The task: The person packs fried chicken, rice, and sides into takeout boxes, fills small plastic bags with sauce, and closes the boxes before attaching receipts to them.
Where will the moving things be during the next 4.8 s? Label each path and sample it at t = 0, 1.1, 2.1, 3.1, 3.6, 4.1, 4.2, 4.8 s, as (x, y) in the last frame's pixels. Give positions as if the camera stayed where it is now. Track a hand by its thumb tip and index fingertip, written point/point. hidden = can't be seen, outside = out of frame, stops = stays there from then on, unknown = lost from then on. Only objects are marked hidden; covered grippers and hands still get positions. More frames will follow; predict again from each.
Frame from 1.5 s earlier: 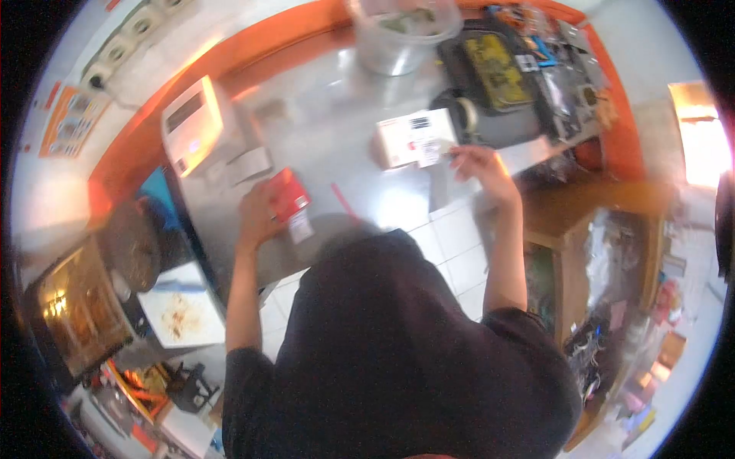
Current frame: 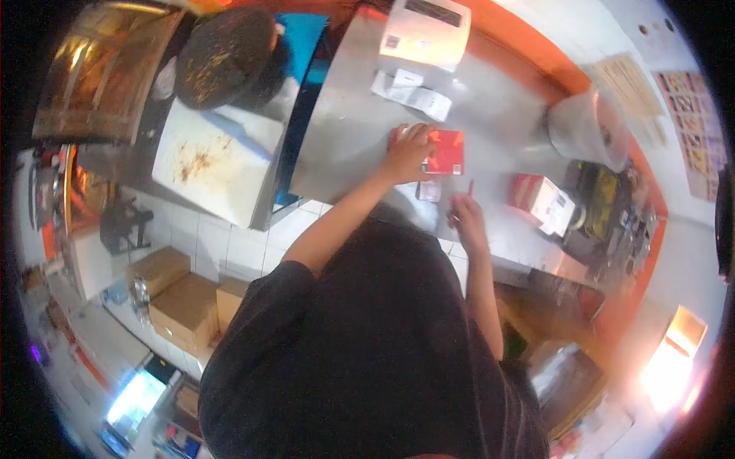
red takeout box: (434, 151) (439, 150) (470, 176) (467, 176) (465, 170) (467, 175) stops
white printed receipt: (428, 190) (429, 193) (462, 173) (459, 175) (457, 170) (459, 172) stops
left hand: (433, 176)/(429, 156) (431, 177)/(433, 155) (458, 184)/(466, 163) (456, 192)/(464, 156) stops
right hand: (456, 196)/(450, 202) (440, 192)/(444, 191) (563, 246)/(565, 241) (540, 256)/(540, 256) (466, 175)/(472, 172) (577, 235)/(572, 232) (575, 237)/(572, 238) (549, 253)/(548, 258)

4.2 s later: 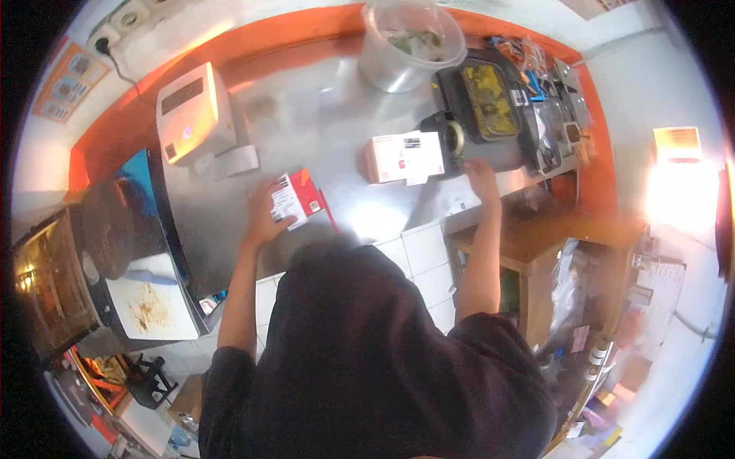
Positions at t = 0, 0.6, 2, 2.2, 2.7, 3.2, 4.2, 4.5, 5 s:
red takeout box: (295, 197) (305, 198) (263, 202) (258, 206) (259, 206) (290, 146) (355, 152) (363, 172) (505, 300)
white and red takeout box with receipt: (404, 157) (404, 157) (404, 157) (404, 157) (404, 157) (404, 157) (388, 183) (403, 205) (497, 330)
white printed receipt: (286, 202) (299, 200) (258, 203) (252, 206) (253, 209) (278, 150) (351, 156) (364, 180) (511, 309)
left hand: (294, 219)/(280, 186) (297, 220)/(283, 184) (290, 223)/(273, 186) (286, 225)/(268, 188) (285, 228)/(268, 189) (291, 180)/(282, 134) (333, 152)/(337, 144) (342, 172)/(345, 159) (490, 285)/(489, 272)
right hand: (462, 161)/(464, 162) (460, 189)/(464, 192) (297, 203)/(297, 202) (279, 213)/(283, 210) (309, 197)/(322, 190) (394, 201)/(388, 203) (414, 177)/(402, 174) (427, 210)/(422, 197) (507, 340)/(505, 327)

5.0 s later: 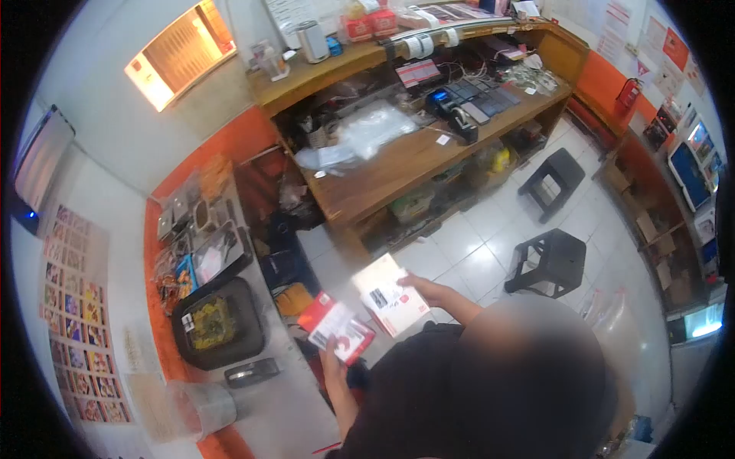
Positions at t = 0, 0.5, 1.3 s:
red takeout box: (336, 328) (374, 176) (366, 121)
white and red takeout box with receipt: (390, 295) (430, 165) (410, 111)
white printed receipt: (338, 332) (375, 175) (364, 122)
left hand: (333, 336)/(328, 329) (373, 186)/(359, 187) (382, 125)/(381, 121)
right hand: (397, 282)/(389, 275) (438, 158)/(436, 159) (405, 104)/(406, 104)

